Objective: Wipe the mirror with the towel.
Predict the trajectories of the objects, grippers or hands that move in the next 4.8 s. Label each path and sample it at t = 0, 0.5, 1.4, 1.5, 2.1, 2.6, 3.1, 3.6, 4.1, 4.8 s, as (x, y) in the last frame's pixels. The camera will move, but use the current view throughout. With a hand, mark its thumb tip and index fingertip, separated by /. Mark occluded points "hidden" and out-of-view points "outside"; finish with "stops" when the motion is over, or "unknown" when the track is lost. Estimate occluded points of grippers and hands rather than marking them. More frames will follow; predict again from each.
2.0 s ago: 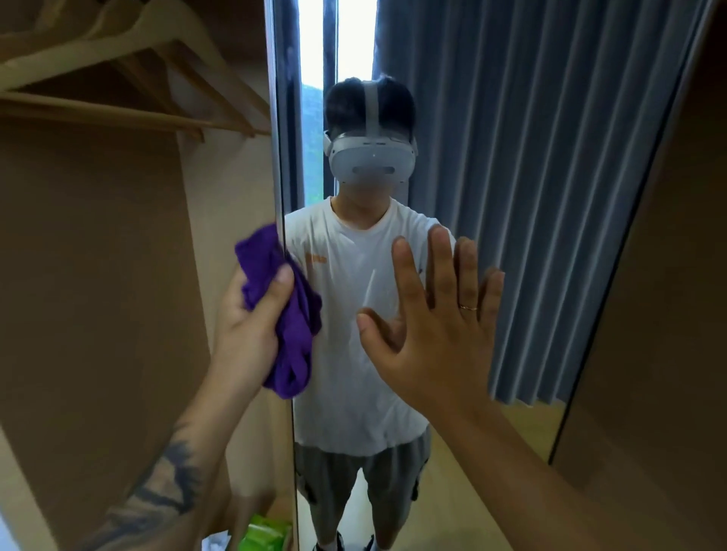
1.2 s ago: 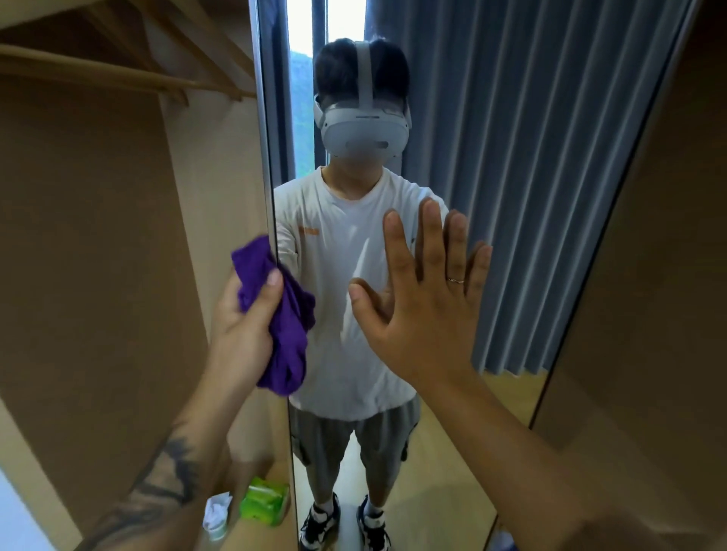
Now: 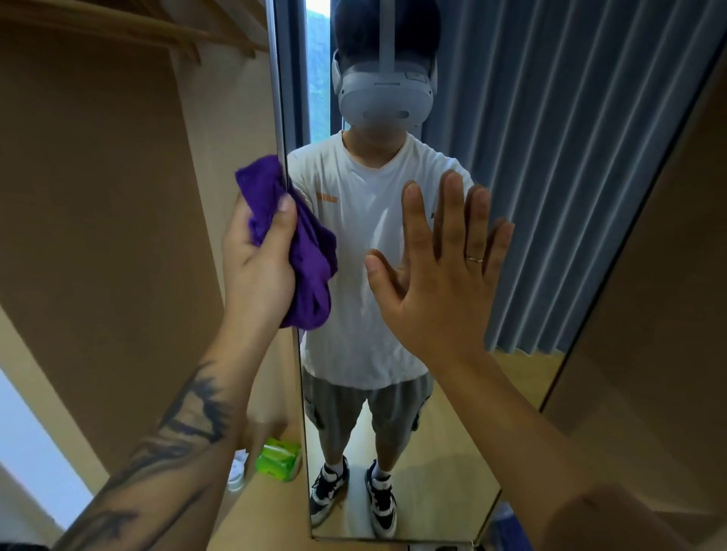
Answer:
purple towel: (289, 241) (289, 254) (296, 344) (293, 310) (295, 295) (294, 306) (291, 308) (294, 341) (296, 358) (306, 420)
left hand: (284, 198)/(290, 190) (287, 210)/(294, 204) (291, 301)/(305, 298) (286, 269)/(297, 274) (281, 251)/(291, 261) (279, 263)/(284, 255) (277, 267)/(280, 254) (281, 307)/(290, 297) (279, 326)/(293, 315) (293, 383)/(296, 365)
right hand: (377, 250)/(422, 190) (379, 304)/(414, 253) (378, 306)/(414, 256) (378, 306)/(415, 256) (379, 306)/(416, 259) (380, 307)/(416, 260) (381, 314)/(418, 269) (379, 363)/(408, 319) (378, 366)/(409, 321) (377, 368)/(411, 325)

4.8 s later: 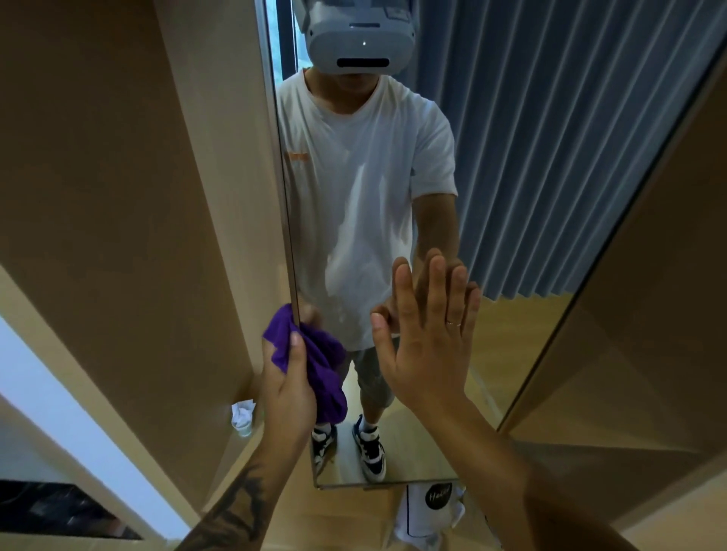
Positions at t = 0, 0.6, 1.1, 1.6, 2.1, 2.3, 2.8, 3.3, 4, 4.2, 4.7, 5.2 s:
purple towel: (309, 361) (307, 359) (305, 348) (301, 351) (303, 354) (309, 371) (309, 388) (306, 375) (306, 348) (313, 381) (309, 390) (302, 393)
left hand: (294, 325)/(297, 310) (284, 320)/(305, 316) (281, 318)/(302, 314) (280, 323)/(300, 321) (284, 333)/(294, 322) (294, 349)/(298, 341) (296, 352)/(313, 357) (291, 335)/(309, 336) (289, 319)/(303, 317) (296, 340)/(315, 340) (313, 398)/(314, 375) (303, 410)/(306, 369)
right hand: (380, 312)/(414, 268) (379, 312)/(413, 266) (379, 311)/(415, 266) (380, 344)/(409, 303) (379, 383)/(402, 344) (376, 381)/(401, 342) (376, 378)/(398, 339) (375, 386)/(399, 342) stops

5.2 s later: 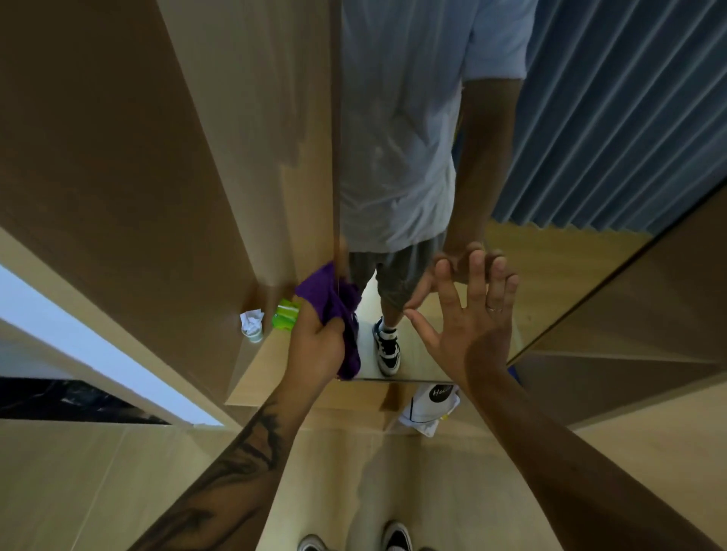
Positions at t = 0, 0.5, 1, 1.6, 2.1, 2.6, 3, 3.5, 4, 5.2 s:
purple towel: (331, 311) (331, 302) (326, 305) (335, 315) (336, 337) (335, 337) (334, 327) (331, 345) (334, 351) (344, 377)
left hand: (333, 329)/(333, 284) (333, 320)/(335, 280) (324, 318)/(345, 291) (336, 340)/(344, 313) (334, 347)/(342, 314) (336, 341)/(339, 315) (337, 331)/(336, 302) (327, 342)/(330, 322) (333, 345)/(335, 331) (335, 350)/(359, 359)
right hand: (410, 305)/(452, 259) (411, 305)/(451, 257) (411, 304)/(452, 258) (411, 306)/(451, 258) (409, 304)/(451, 255) (404, 299)/(451, 253) (411, 301)/(444, 269) (401, 345)/(430, 313) (392, 345)/(428, 326) (391, 342)/(428, 330)

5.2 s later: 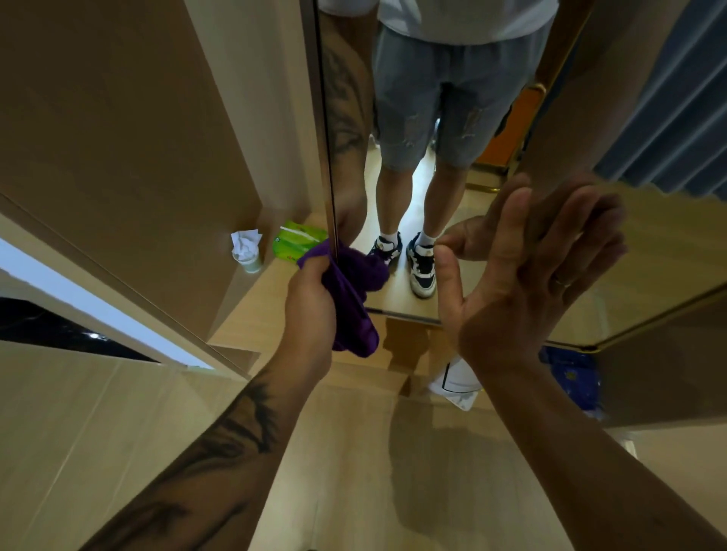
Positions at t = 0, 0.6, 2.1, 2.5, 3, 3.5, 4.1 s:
purple towel: (344, 298) (341, 287) (407, 385) (433, 367) (401, 369) (429, 368) (382, 362)
left hand: (331, 250)/(374, 264) (317, 238)/(350, 242) (339, 297)/(308, 280) (357, 246)/(350, 227) (356, 249)/(340, 222) (386, 278)/(345, 232) (391, 289)/(334, 235)
right hand: (438, 243)/(536, 194) (438, 245)/(534, 196) (398, 360)/(392, 351) (427, 338)/(420, 328) (399, 337)/(397, 338) (425, 336)/(419, 333) (373, 338)/(381, 320)

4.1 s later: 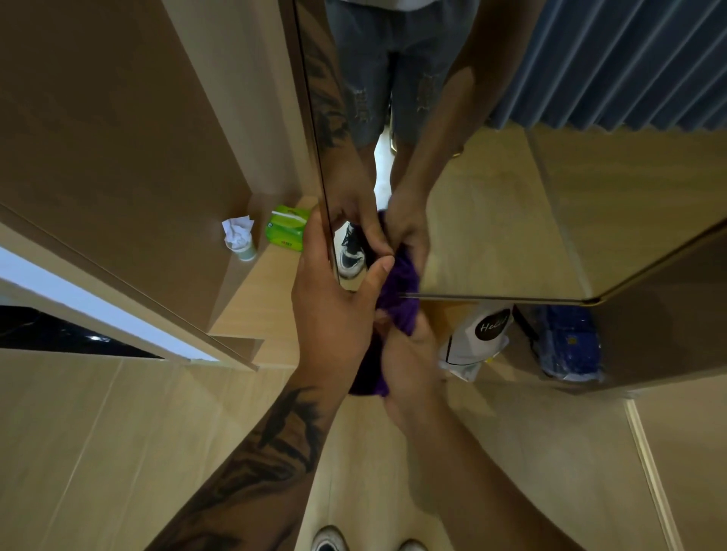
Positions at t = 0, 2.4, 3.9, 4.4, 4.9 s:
purple towel: (386, 335) (567, 327) (376, 333) (536, 336) (646, 323)
left hand: (391, 258)/(328, 206) (395, 269)/(330, 211) stops
right hand: (375, 312)/(382, 293) (574, 305)/(569, 300) (362, 305)/(370, 298) (544, 306)/(541, 305) (641, 297)/(660, 280)

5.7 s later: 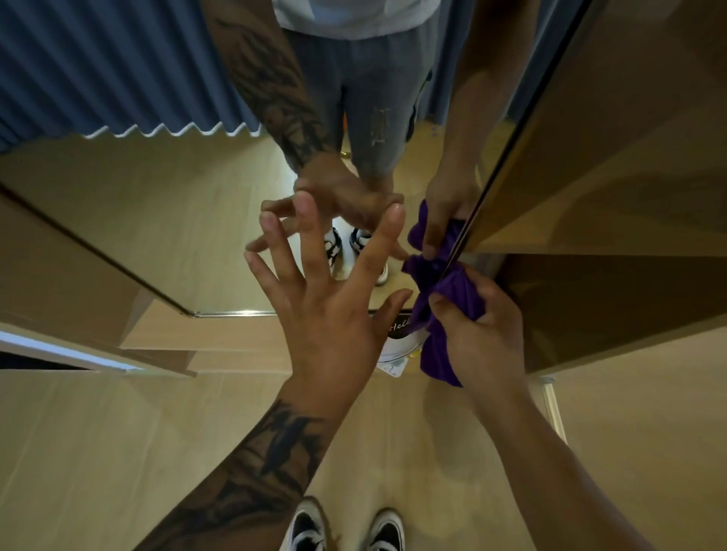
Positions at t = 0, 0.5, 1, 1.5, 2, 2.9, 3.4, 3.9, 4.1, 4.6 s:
purple towel: (450, 322) (445, 313) (436, 323) (443, 337) (447, 325) (431, 335) (415, 334) (430, 307) (436, 292) (442, 286)
left hand: (412, 280)/(384, 212) (415, 267)/(384, 205) (411, 270)/(382, 211) (408, 284)/(378, 219) (403, 285)/(373, 219) (394, 289)/(368, 226) (396, 289)/(369, 225) (372, 282)/(367, 230) (343, 286)/(361, 231) (324, 319)/(362, 239)
right hand: (436, 290)/(451, 263) (434, 292)/(447, 264) (421, 308)/(445, 274) (424, 318)/(449, 289) (432, 305)/(466, 280) (409, 322)/(451, 286) (398, 323)/(439, 293) (412, 293)/(459, 256) (413, 282)/(476, 239) (421, 268)/(487, 220)

